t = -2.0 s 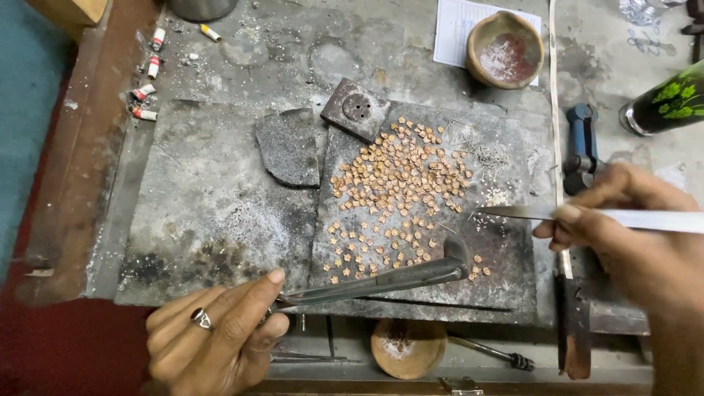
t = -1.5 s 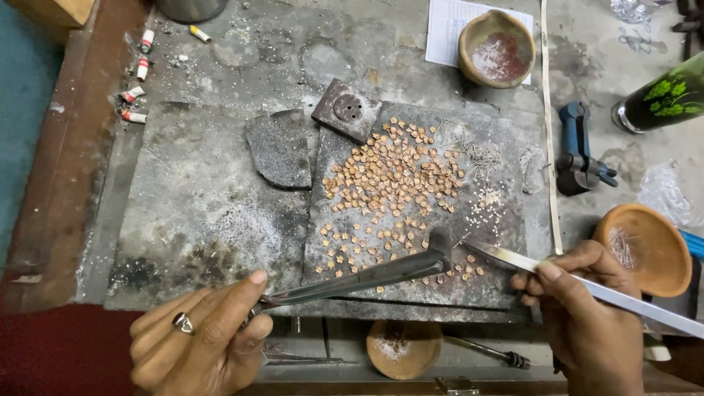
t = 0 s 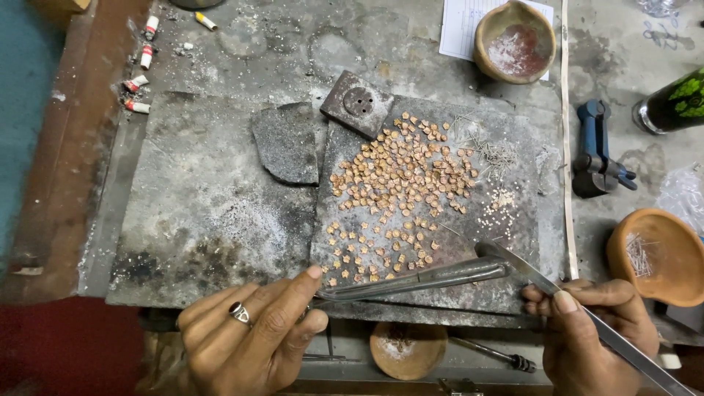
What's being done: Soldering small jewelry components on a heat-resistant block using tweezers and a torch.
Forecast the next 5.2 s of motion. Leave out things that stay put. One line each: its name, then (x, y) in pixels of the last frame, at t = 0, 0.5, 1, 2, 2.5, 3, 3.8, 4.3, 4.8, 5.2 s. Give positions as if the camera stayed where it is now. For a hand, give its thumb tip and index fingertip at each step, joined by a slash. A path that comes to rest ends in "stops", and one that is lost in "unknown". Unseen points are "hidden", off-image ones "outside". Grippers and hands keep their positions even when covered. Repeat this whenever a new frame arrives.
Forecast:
metal soldering torch: (412, 282) (423, 277) (423, 275) (421, 282) (339, 278) (346, 312) (366, 297) (371, 295) stops
long steel tweezers: (594, 321) (593, 319) (592, 317) (592, 317) (531, 341) (517, 338) stops
left hand: (319, 318)/(317, 270) (336, 313)/(335, 268) (339, 310)/(338, 265) (336, 319)/(335, 273) (230, 318)/(228, 274) (240, 341)/(245, 289) (271, 325)/(275, 279) (274, 324)/(281, 278) stops
right hand: (560, 295)/(571, 302) (560, 293)/(573, 299) (557, 292)/(572, 297) (559, 291)/(569, 295) (521, 340)/(537, 332) (504, 330)/(516, 336) (514, 329)/(527, 332) (508, 329)/(523, 331) stops

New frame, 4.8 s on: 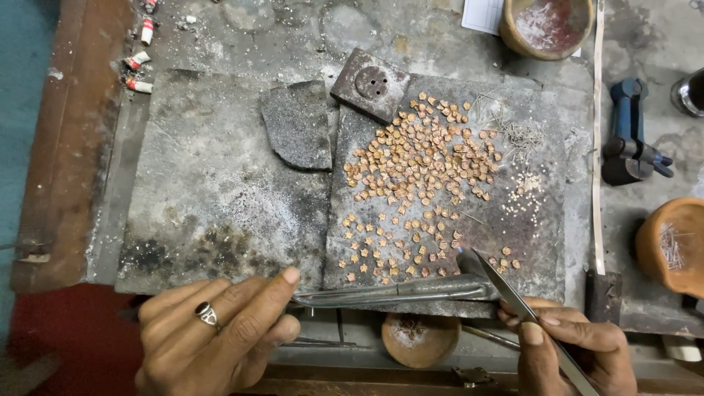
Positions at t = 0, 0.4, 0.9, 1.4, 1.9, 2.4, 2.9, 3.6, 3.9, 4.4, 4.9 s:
metal soldering torch: (392, 293) (394, 293) (385, 296) (351, 287) (351, 282) (363, 270) (391, 276) (460, 278) (467, 282) (471, 284) (475, 284)
long steel tweezers: (543, 332) (543, 333) (549, 339) (564, 339) (580, 351) (624, 302) (644, 295) (636, 318) stops
left hand: (292, 322)/(295, 273) (292, 324)/(295, 273) (279, 327)/(277, 274) (232, 334)/(221, 276) (232, 326)/(223, 273) (250, 318)/(245, 266) (288, 315)/(285, 267) (363, 315)/(360, 265) (366, 318)/(365, 266) (376, 320)/(372, 266) (381, 320)/(377, 267)
right hand: (530, 326)/(546, 328) (531, 328)/(547, 328) (532, 327)/(550, 329) (563, 352)/(572, 339) (575, 359)/(576, 346) (595, 303)/(607, 288) (625, 296)/(632, 286) (593, 287)/(610, 287) stops

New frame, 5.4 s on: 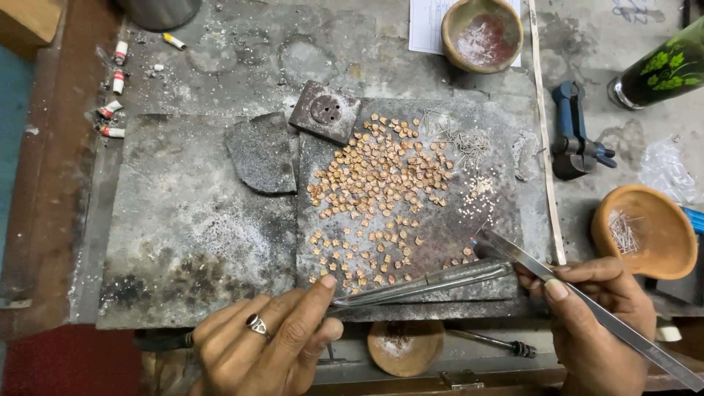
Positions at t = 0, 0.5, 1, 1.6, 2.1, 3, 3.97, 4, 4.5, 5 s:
metal soldering torch: (419, 286) (368, 277) (320, 313) (329, 312) (330, 310) (332, 308) (300, 284) (304, 285) (317, 292) (321, 292)
long steel tweezers: (591, 307) (586, 309) (515, 335) (509, 332) (508, 331) (509, 330) (533, 378) (534, 379) (573, 335) (581, 331)
left hand: (335, 327)/(333, 278) (268, 329)/(262, 282) (219, 348)/(225, 302) (234, 344)/(238, 300) (235, 344)/(240, 300) (239, 342)/(241, 295) (196, 340)/(186, 289) (202, 338)/(193, 287) (215, 345)/(206, 295) (217, 343)/(210, 296)
right hand: (549, 282)/(565, 276) (562, 289)/(577, 287) (498, 333)/(514, 331) (489, 324)/(503, 321) (487, 323)/(501, 319) (485, 322)/(501, 318) (522, 395)/(523, 369) outside/(519, 372) (561, 346)/(566, 320) (573, 344)/(572, 317)

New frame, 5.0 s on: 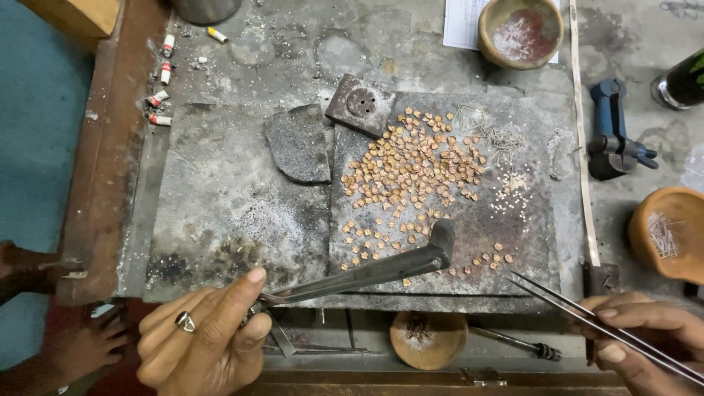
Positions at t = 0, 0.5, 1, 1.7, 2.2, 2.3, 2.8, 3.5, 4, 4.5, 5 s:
metal soldering torch: (359, 277) (362, 282) (369, 285) (369, 283) (367, 282) (371, 281) (371, 279) (395, 273) (395, 282) (404, 286) (411, 284)
long steel tweezers: (614, 333) (648, 262) (651, 135) (652, 229) (640, 251) (643, 244) (637, 253) (618, 315) stops
left hand: (264, 318)/(255, 275) (264, 323)/(263, 278) (275, 324)/(272, 278) (278, 325)/(273, 276) (279, 321)/(276, 275) (284, 318)/(279, 273) (282, 317)/(279, 272) (315, 313)/(309, 273) (309, 318)/(306, 275) (318, 320)/(317, 276) (327, 316)/(324, 273)
right hand: (604, 346)/(604, 319) (616, 245)/(621, 234) (603, 140)/(611, 156) (585, 218)/(592, 226) (576, 235)/(583, 229) (580, 228)/(588, 222) (573, 239)/(584, 235) (557, 295)/(574, 290) (570, 288)/(583, 286) (574, 289)/(585, 291) (579, 289)/(591, 289)

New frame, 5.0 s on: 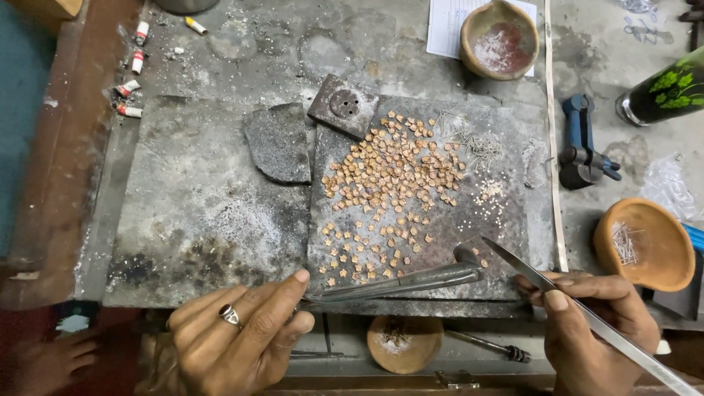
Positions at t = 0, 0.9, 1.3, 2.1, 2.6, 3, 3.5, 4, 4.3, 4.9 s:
metal soldering torch: (394, 286) (403, 280) (404, 281) (331, 303) (342, 298) (341, 293) (343, 294) stops
long steel tweezers: (585, 314) (584, 315) (585, 316) (505, 330) (507, 334) (506, 336) (500, 335) stops
left hand: (307, 319)/(305, 275) (320, 314)/(319, 270) (320, 314)/(319, 270) (228, 338)/(233, 286) (249, 329)/(248, 283) (246, 326)/(254, 279) (254, 329)/(257, 280) stops
right hand: (553, 292)/(563, 292) (551, 287)/(561, 291) (550, 286)/(563, 289) (493, 325)/(509, 329) (497, 333)/(515, 333) (493, 337)/(515, 333) (487, 330)/(508, 331) stops

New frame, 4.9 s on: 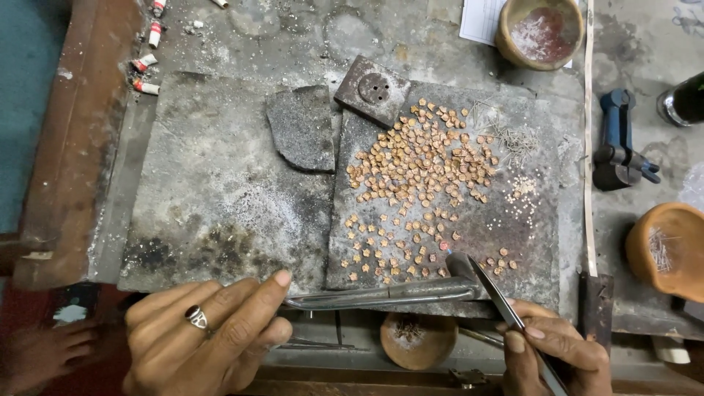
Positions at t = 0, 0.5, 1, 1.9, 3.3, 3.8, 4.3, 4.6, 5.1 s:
metal soldering torch: (382, 295) (335, 274) (344, 270) (363, 276) (442, 263) (455, 264) (447, 265) stops
long steel tweezers: (528, 339) (537, 345) (629, 364) (647, 108) (620, 304) (620, 309) (615, 307) stops
left hand: (284, 327)/(287, 276) (224, 322)/(209, 270) (228, 318)/(223, 265) (254, 326)/(252, 272) (350, 301)/(341, 256) (364, 299)/(355, 251) stops
right hand: (514, 333)/(536, 335) (522, 335)/(540, 342) (614, 375)/(622, 352) (579, 117)/(577, 101) (577, 275)/(592, 274) (577, 280)/(590, 277) (572, 278)/(584, 273) stops

